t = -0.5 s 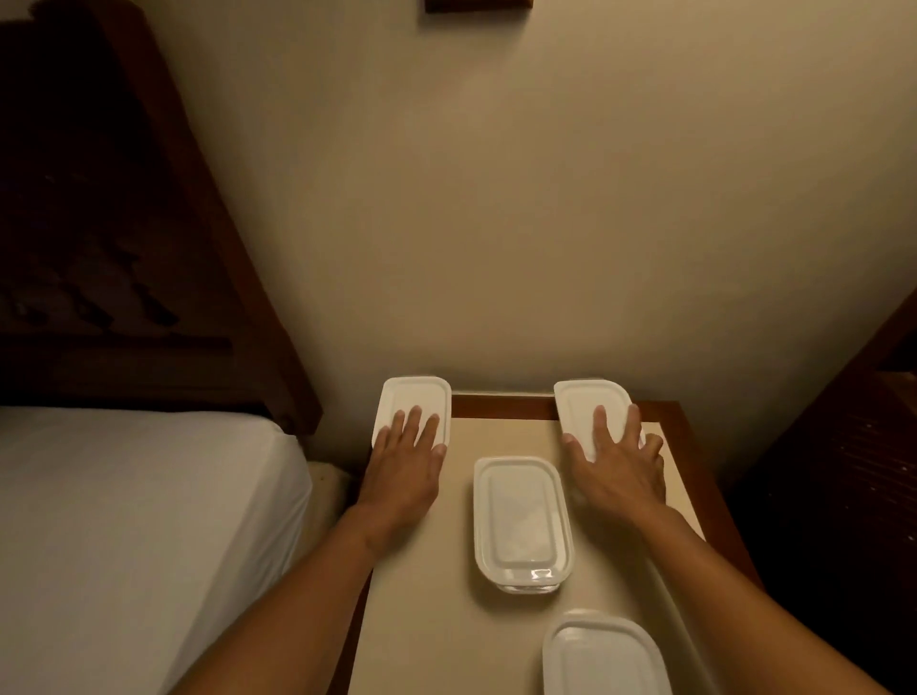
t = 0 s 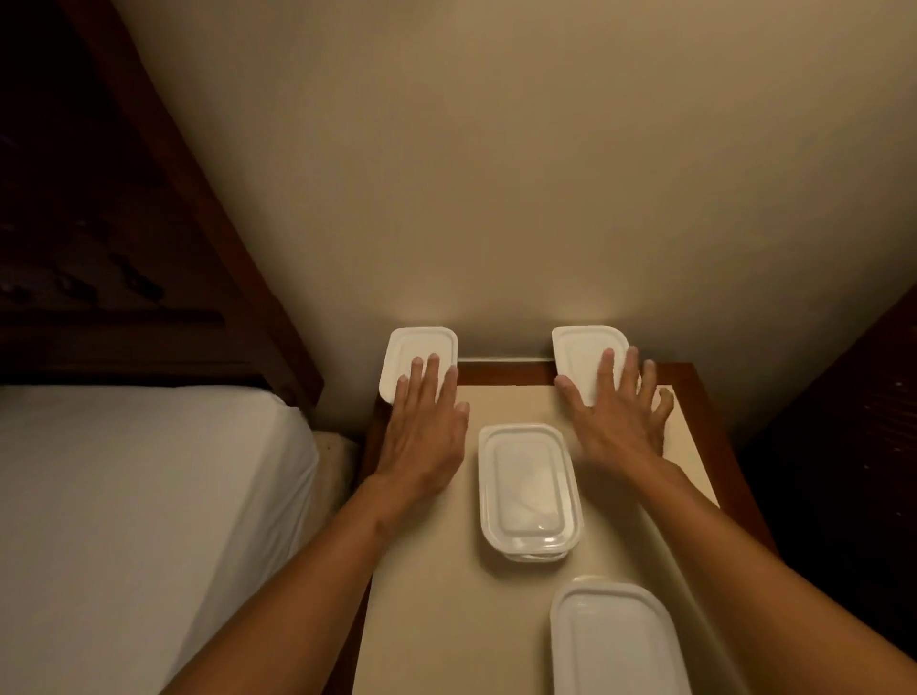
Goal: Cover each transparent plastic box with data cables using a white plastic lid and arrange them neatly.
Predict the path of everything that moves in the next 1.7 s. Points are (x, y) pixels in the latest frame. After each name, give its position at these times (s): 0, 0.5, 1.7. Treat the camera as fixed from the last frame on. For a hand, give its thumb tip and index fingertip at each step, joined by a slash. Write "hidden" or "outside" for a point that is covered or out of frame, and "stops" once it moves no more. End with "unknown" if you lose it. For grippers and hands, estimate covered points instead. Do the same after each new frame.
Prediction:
plastic box with white lid: (529, 490) (506, 478) (505, 367)
plastic box with white lid: (618, 648) (614, 689) (670, 367)
left hand: (460, 400)/(451, 363) (531, 563)/(529, 509) (522, 401)/(526, 377)
right hand: (564, 381)/(609, 351) (583, 651)/(585, 611) (642, 372)/(653, 342)

